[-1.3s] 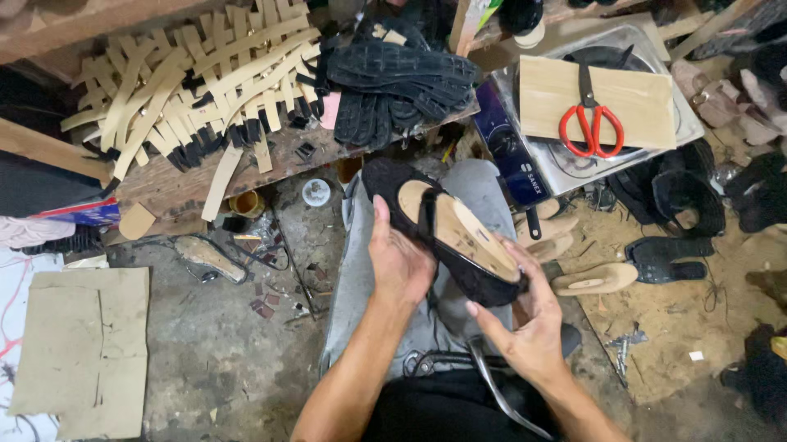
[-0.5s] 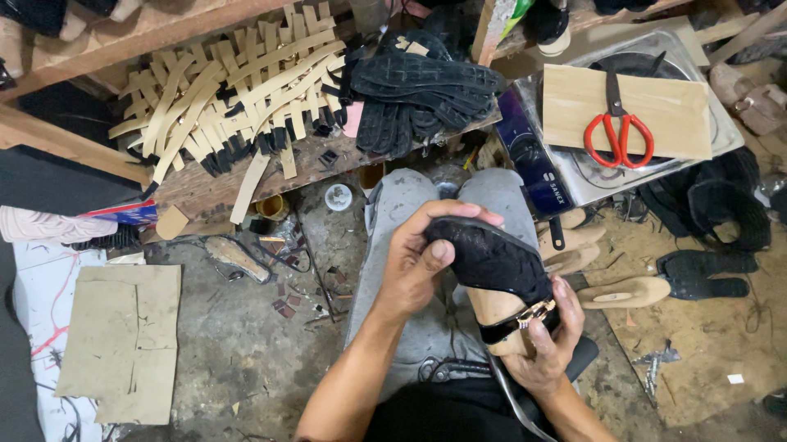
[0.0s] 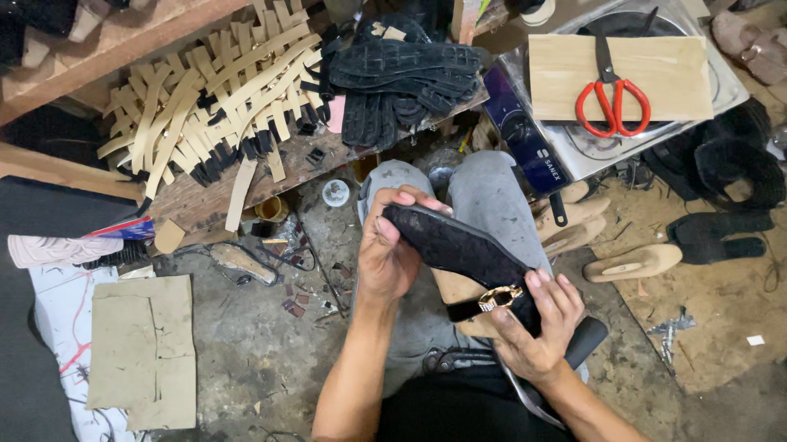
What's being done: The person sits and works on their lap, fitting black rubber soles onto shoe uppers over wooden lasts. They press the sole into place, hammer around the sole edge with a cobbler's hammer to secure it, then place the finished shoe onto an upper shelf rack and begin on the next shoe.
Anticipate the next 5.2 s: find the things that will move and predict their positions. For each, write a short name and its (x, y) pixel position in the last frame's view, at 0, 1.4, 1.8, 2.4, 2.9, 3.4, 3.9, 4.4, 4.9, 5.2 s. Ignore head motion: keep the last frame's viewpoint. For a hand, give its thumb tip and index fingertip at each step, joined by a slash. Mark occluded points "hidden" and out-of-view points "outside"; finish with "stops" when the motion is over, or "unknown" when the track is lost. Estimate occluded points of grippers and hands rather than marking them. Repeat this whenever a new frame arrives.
black shoe with gold buckle on last: (473, 268) (504, 222) (507, 207) (644, 106) outside outside outside stops
right hand: (497, 316)/(496, 307) (542, 265)/(505, 241) (544, 258)/(504, 240) (677, 147)/(639, 139) outside outside (494, 178)/(485, 158) (474, 260)/(470, 232) (486, 295)/(481, 254) (487, 268)/(489, 236)

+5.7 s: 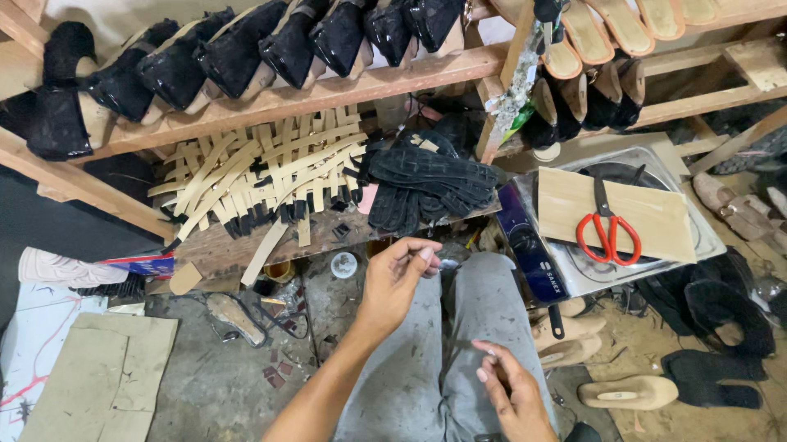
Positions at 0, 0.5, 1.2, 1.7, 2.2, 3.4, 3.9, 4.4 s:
black soleless shoe upper on last: (64, 92) (64, 92) (64, 92) (64, 92) (64, 92) (56, 93) (58, 86) (232, 166)
left hand: (429, 253)/(439, 249) (461, 352)/(462, 369) (447, 317)/(445, 342) (463, 338)/(462, 360) (453, 300)/(454, 326) (34, 106)/outside (60, 74)/outside unknown
right hand: (481, 374)/(477, 345) (519, 302)/(511, 280) (458, 395)/(452, 364) (489, 299)/(488, 272) (484, 348)/(482, 325) (494, 323)/(524, 292) (493, 326)/(520, 295) (499, 333)/(516, 304)

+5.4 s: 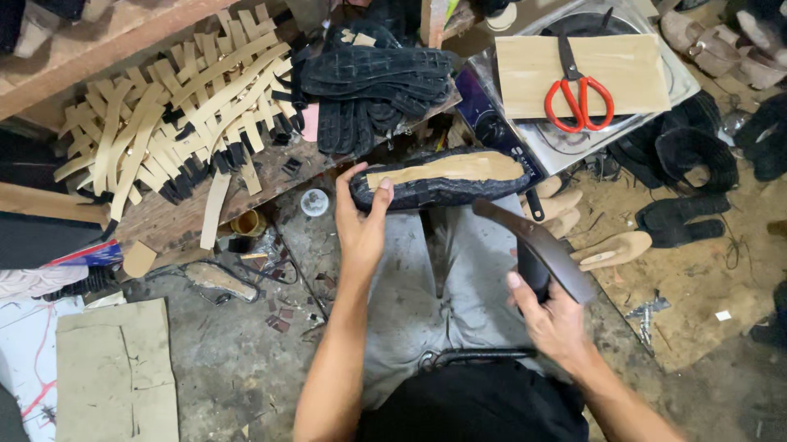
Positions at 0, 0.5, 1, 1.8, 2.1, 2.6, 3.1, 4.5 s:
black soleless shoe upper on last: (440, 179) (432, 189) (428, 198) (428, 193) (431, 196) (436, 194) (447, 204) (448, 220)
cobbler's hammer with black handle: (534, 252) (478, 230) (507, 264) (422, 275) (423, 245) (585, 180) (597, 193) (572, 252)
left hand: (386, 183)/(365, 164) (385, 202)/(360, 183) (408, 231)/(361, 195) (398, 227)/(359, 196) (405, 232)/(360, 199) (439, 223)/(442, 147) (436, 213)/(448, 161) (486, 240)/(472, 184)
right hand: (510, 277)/(516, 256) (470, 258)/(474, 245) (489, 271)/(488, 251) (428, 284)/(438, 272) (439, 272)/(444, 250) (554, 212)/(553, 216) (550, 236)/(549, 226) (534, 278)/(535, 273)

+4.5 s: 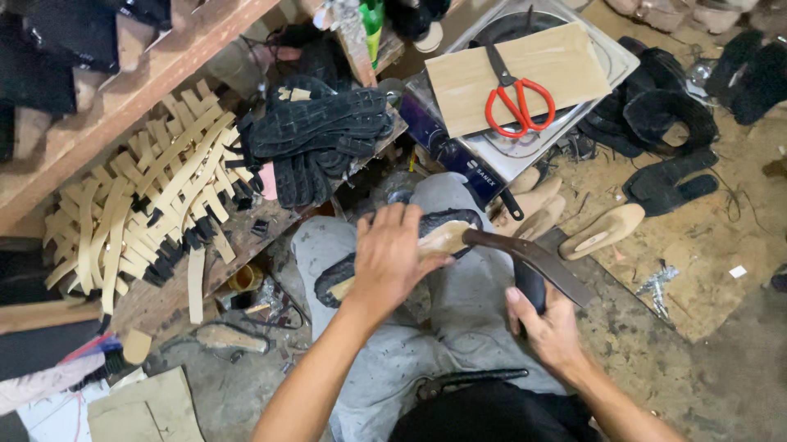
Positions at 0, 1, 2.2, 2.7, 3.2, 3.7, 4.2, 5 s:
black soleless shoe upper on last: (412, 249) (286, 288) (399, 294) (406, 294) (413, 287) (384, 289) stops
cobbler's hammer with black handle: (529, 264) (451, 304) (517, 363) (515, 373) stops
left hand: (450, 263)/(423, 212) (315, 271)/(265, 236) (401, 256)/(379, 213) (382, 203)/(422, 227) (377, 199)/(415, 201) (350, 318)/(324, 289) (357, 305)/(337, 276) (354, 307)/(335, 278)
right hand: (510, 288)/(511, 282) (423, 328)/(413, 295) (546, 344)/(535, 322) (488, 265)/(471, 270) (474, 260)/(467, 264) (441, 270)/(440, 273) (452, 259)/(448, 264) (335, 135)/(306, 88)

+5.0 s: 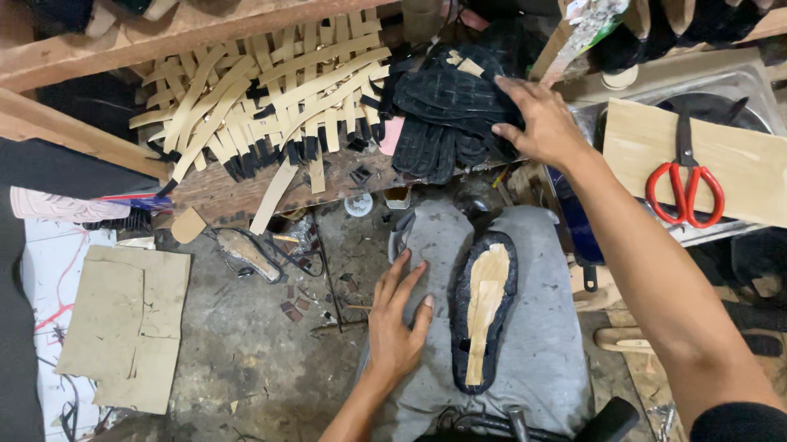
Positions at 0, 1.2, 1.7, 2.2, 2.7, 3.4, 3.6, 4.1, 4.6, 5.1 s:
bunch of black rubber soles: hidden hidden hidden hidden (335, 296) (431, 291) (421, 271) (410, 261) (413, 244) (413, 238)
pile of black rubber soles with tan labels: (465, 93) (464, 113) (475, 110) stops
left hand: (427, 301)/(423, 264) (419, 294)/(414, 265) (319, 212)/(320, 203) (304, 164)/(307, 161) (322, 306)/(329, 288) (410, 296)/(435, 267) (393, 290)/(426, 253) (378, 255)/(409, 224) (410, 255)/(412, 218) (392, 250)/(415, 221)
right hand: (492, 127)/(496, 67) (489, 164)/(497, 118) (554, 331)/(556, 313) (559, 348)/(562, 331) (559, 318)/(558, 302) (436, 352)/(462, 275) (498, 316)/(503, 275) (487, 314)/(481, 292) (464, 331)/(482, 271) (564, 301)/(538, 239)

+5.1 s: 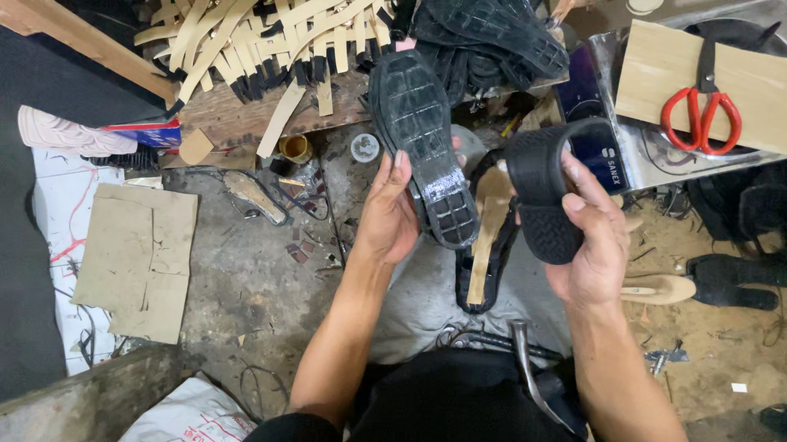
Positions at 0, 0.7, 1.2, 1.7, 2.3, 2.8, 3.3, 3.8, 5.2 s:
black soleless shoe upper on last: (487, 233) (487, 233) (487, 233) (487, 233) (487, 233) (487, 233) (487, 233) (487, 233) (415, 163)
bunch of black rubber soles: (422, 147) (440, 159) (455, 117) (422, 142) (417, 157) (382, 177) (353, 151) (211, 91) (180, 86)
single black rubber sole: hidden hidden hidden hidden hidden (435, 195) (456, 174) (546, 147) (490, 182)
left hand: (400, 157)/(424, 132) (420, 161)/(437, 129) (446, 169)/(445, 124) (400, 152)/(418, 121) (432, 184)/(432, 152) (406, 205)/(394, 166) (359, 177)/(353, 145) (212, 77)/(201, 50) (410, 141)/(408, 82)
right hand: (570, 203)/(549, 148) (515, 187)/(510, 135) (463, 217)/(498, 140) (541, 202)/(551, 130) (434, 230)/(455, 156) (479, 201)/(473, 152) (463, 208)/(472, 159) (555, 187)/(567, 143) (513, 193)/(504, 179)

